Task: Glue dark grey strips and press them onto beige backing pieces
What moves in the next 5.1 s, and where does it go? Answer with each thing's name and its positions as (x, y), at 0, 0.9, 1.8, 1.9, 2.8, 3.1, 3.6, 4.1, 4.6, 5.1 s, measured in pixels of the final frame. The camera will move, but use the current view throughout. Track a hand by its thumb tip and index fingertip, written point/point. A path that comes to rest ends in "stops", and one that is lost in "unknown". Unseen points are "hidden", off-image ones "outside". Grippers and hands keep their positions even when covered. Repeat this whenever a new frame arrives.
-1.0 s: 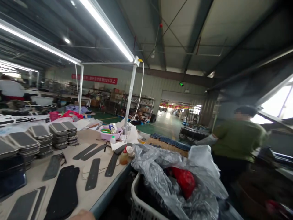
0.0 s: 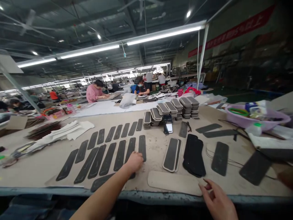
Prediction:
beige backing piece: (176, 183) hidden (173, 189) (173, 189) (176, 185) (174, 183) (175, 184) (176, 184) (174, 183) (177, 184)
dark grey strip: (142, 148) (168, 177) (172, 181) (172, 181) (175, 183) (173, 182) (174, 183) (175, 182) (174, 181) (176, 183)
left hand: (142, 162)/(141, 164) (150, 172)/(149, 170) (153, 172)/(149, 176) (153, 173)/(149, 178) (150, 174)/(148, 179) (150, 174)/(148, 178) (150, 175)/(147, 179) (151, 179)/(153, 180) stops
right hand: (201, 187)/(204, 180) (202, 180)/(192, 181) (203, 189)/(200, 194) (203, 189)/(201, 196) (202, 191)/(204, 200) (201, 190)/(204, 200) (201, 191)/(204, 201) (200, 191)/(204, 201) (202, 190)/(205, 198) (206, 191)/(211, 201)

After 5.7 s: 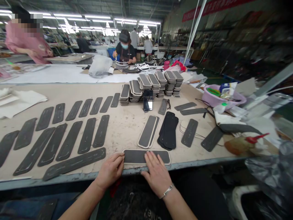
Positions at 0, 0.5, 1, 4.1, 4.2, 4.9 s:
dark grey strip: (101, 131) (101, 131) (101, 131) (119, 123) (119, 127) (113, 159)
dark grey strip: (190, 133) (190, 133) (190, 133) (196, 135) stops
left hand: (122, 162)/(125, 160) (137, 170)/(139, 157) (130, 166)/(132, 152) (102, 132)/(99, 129) unknown
right hand: (142, 172)/(144, 155) (153, 170)/(158, 153) (153, 167)/(157, 152) (190, 144)/(188, 144) (191, 143)/(190, 143) (168, 149)/(167, 139)

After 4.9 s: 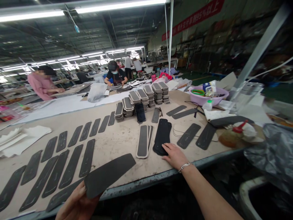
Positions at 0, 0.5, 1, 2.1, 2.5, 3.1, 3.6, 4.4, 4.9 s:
dark grey strip: (110, 174) (102, 169) (96, 168) (140, 170) (145, 171) (149, 167) stops
beige backing piece with black reverse: (162, 136) (168, 143) (152, 165) (149, 174) (149, 174) (149, 174) (149, 174) (147, 166) (148, 166)
left hand: (84, 185)/(90, 173) (74, 185)/(76, 170) (60, 189)/(68, 170) (113, 181)/(114, 177) (121, 177)/(119, 183) (128, 170)/(126, 176) (128, 168)/(127, 174) (129, 166)/(129, 163) (128, 170)/(128, 165)
right hand: (164, 156)/(162, 146) (172, 145)/(170, 144) (171, 152)/(170, 155) (169, 161)/(168, 165) (169, 162)/(173, 167) (172, 160)/(175, 168) stops

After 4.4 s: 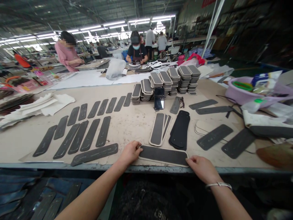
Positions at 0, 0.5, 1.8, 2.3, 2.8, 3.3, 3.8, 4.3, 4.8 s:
left hand: (140, 150)/(141, 147) (139, 153)/(140, 149) (138, 157)/(142, 156) (139, 151)/(139, 148) (141, 151)/(143, 148) (141, 151)/(142, 148) (141, 152)/(144, 149) (140, 152)/(144, 149) (138, 152)/(143, 148)
right hand: (187, 158)/(190, 167) (188, 159)/(191, 167) (187, 158)/(190, 167) (187, 158)/(191, 168) (187, 159)/(191, 168) (188, 158)/(191, 166) (192, 158)/(195, 165) (155, 173)/(155, 154) (177, 167)/(178, 153)

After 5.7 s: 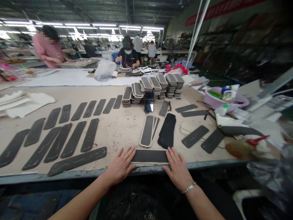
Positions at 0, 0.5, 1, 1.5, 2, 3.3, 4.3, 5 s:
dark grey strip: (150, 156) (150, 156) (152, 154) (156, 159) (156, 163) (147, 132) stops
beige backing piece with black reverse: (150, 157) (150, 157) (152, 156) (156, 161) (157, 164) (147, 132) stops
dark grey strip: (195, 136) (195, 136) (195, 136) (195, 136) (195, 136) (196, 136) (186, 142) (184, 148)
left hand: (135, 165)/(138, 152) (135, 161)/(137, 151) (137, 158)/(137, 151) (144, 156)/(139, 158) (150, 162)/(148, 161) (136, 157)/(138, 154) (126, 165)/(129, 165) (125, 164)/(128, 163)
right hand: (164, 165)/(165, 151) (164, 166)/(166, 152) (174, 155)/(174, 146) (180, 150)/(176, 143) (181, 149)/(180, 152) (192, 149)/(189, 150) (183, 160)/(181, 159) (186, 171)/(182, 167)

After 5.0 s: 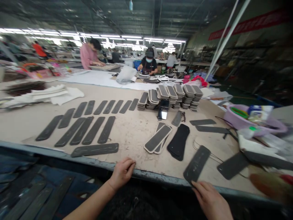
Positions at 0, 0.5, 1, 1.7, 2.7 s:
dark grey strip: (197, 164) hidden hidden (213, 157) (205, 162)
beige backing piece with black reverse: (179, 141) (179, 141) (179, 141) (181, 140) (160, 164)
left hand: (135, 164)/(138, 164) (120, 149)/(122, 148) (136, 138)/(137, 140) (181, 157)/(177, 154) (137, 154)/(137, 158)

